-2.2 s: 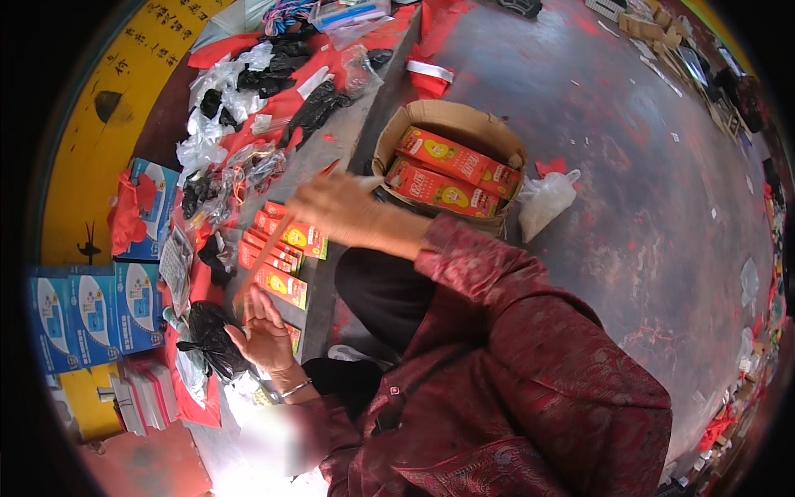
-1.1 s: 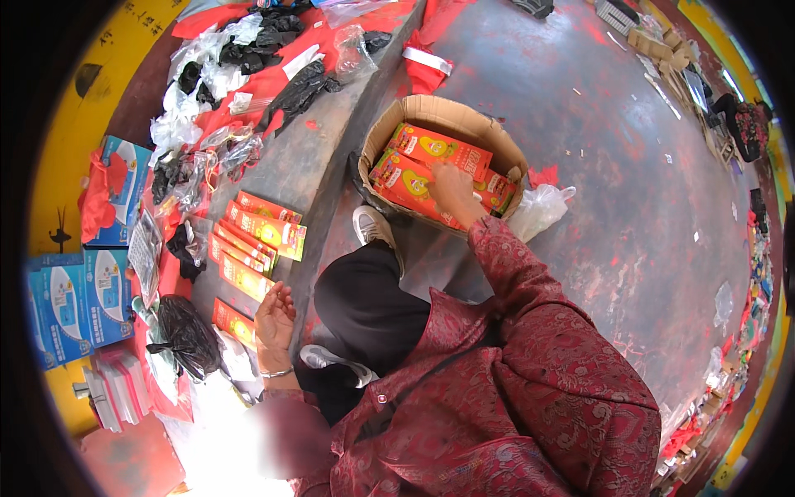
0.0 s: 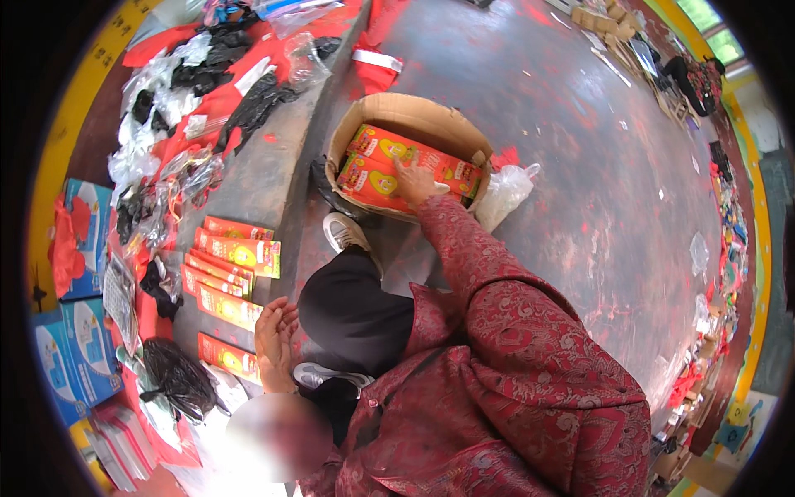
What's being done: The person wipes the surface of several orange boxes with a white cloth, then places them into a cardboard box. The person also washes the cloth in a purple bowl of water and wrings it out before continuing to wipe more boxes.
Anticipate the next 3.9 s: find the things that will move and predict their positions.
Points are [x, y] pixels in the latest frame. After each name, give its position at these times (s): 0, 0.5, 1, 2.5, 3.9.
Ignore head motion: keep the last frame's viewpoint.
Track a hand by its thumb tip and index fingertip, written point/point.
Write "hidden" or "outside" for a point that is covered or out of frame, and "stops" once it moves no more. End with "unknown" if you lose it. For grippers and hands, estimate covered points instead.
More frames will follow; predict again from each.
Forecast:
orange box with mango cartoon: [229, 308] [229, 308] [229, 308] [164, 281] [232, 307]
white cloth: [437, 189] [315, 172] [289, 290] [241, 297] [201, 337]
left hand: [277, 308]/[283, 298] [312, 317]/[312, 309] [333, 327]/[334, 325] [226, 338]/[227, 333] [199, 335]/[220, 293]
right hand: [396, 198]/[400, 155] [284, 148]/[301, 151] [261, 300]/[267, 281] [206, 270]/[199, 267] [193, 327]/[187, 323]

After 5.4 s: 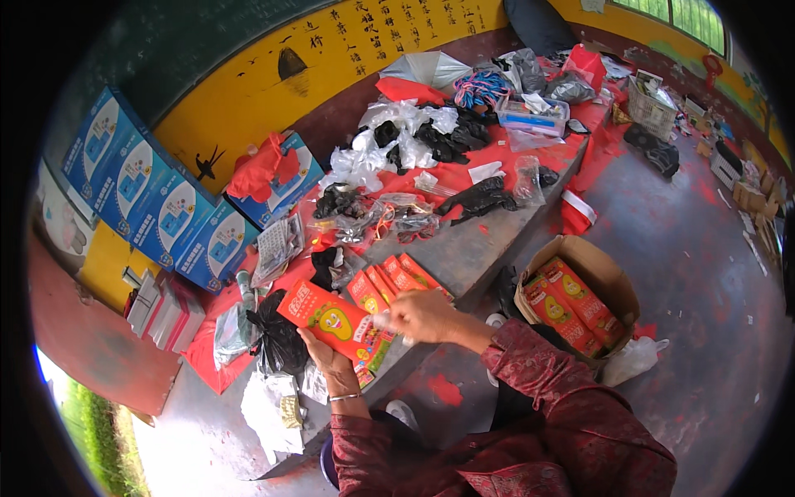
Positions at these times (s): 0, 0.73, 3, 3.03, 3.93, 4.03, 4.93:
orange box with mango cartoon: [335, 326] [347, 312] [401, 338] [399, 338] [349, 332] [349, 333] [341, 345]
white cloth: [388, 323] [411, 340] [387, 312] [385, 316] [385, 386] [383, 381] [394, 367]
left hand: [298, 324]/[321, 299] [350, 328]/[357, 304] [370, 333]/[400, 321] [368, 334]/[399, 320] [332, 338]/[344, 321] [333, 338]/[347, 321] [314, 343]/[334, 323]
right hand: [389, 323]/[404, 323] [380, 327]/[387, 326] [371, 288]/[378, 282] [370, 296]/[377, 289] [363, 369]/[369, 364] [363, 365]/[371, 360] [372, 355]/[362, 342]

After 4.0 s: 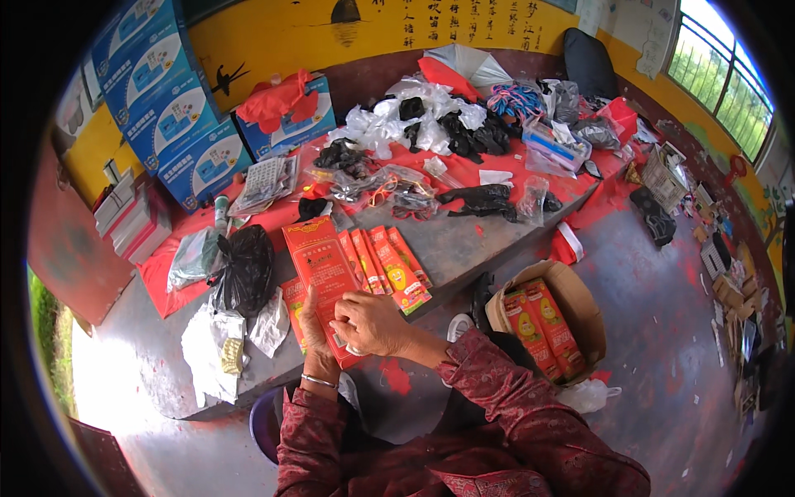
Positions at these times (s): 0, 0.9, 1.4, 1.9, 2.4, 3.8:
orange box with mango cartoon: [328, 286] [317, 296] [361, 338] [362, 348] [368, 346] [352, 326]
white cloth: [353, 347] [370, 335] [402, 313] [401, 292] [361, 321] hidden
left hand: [310, 287]/[329, 273] [286, 286]/[314, 271] [347, 350]/[344, 306] [354, 346]/[370, 311] [354, 333]/[365, 309] [321, 291]/[348, 281]
right hand: [336, 324]/[347, 321] [350, 316]/[345, 298] [376, 288]/[375, 284] [397, 244]/[406, 266] [344, 326]/[350, 302] [339, 306]/[341, 299]

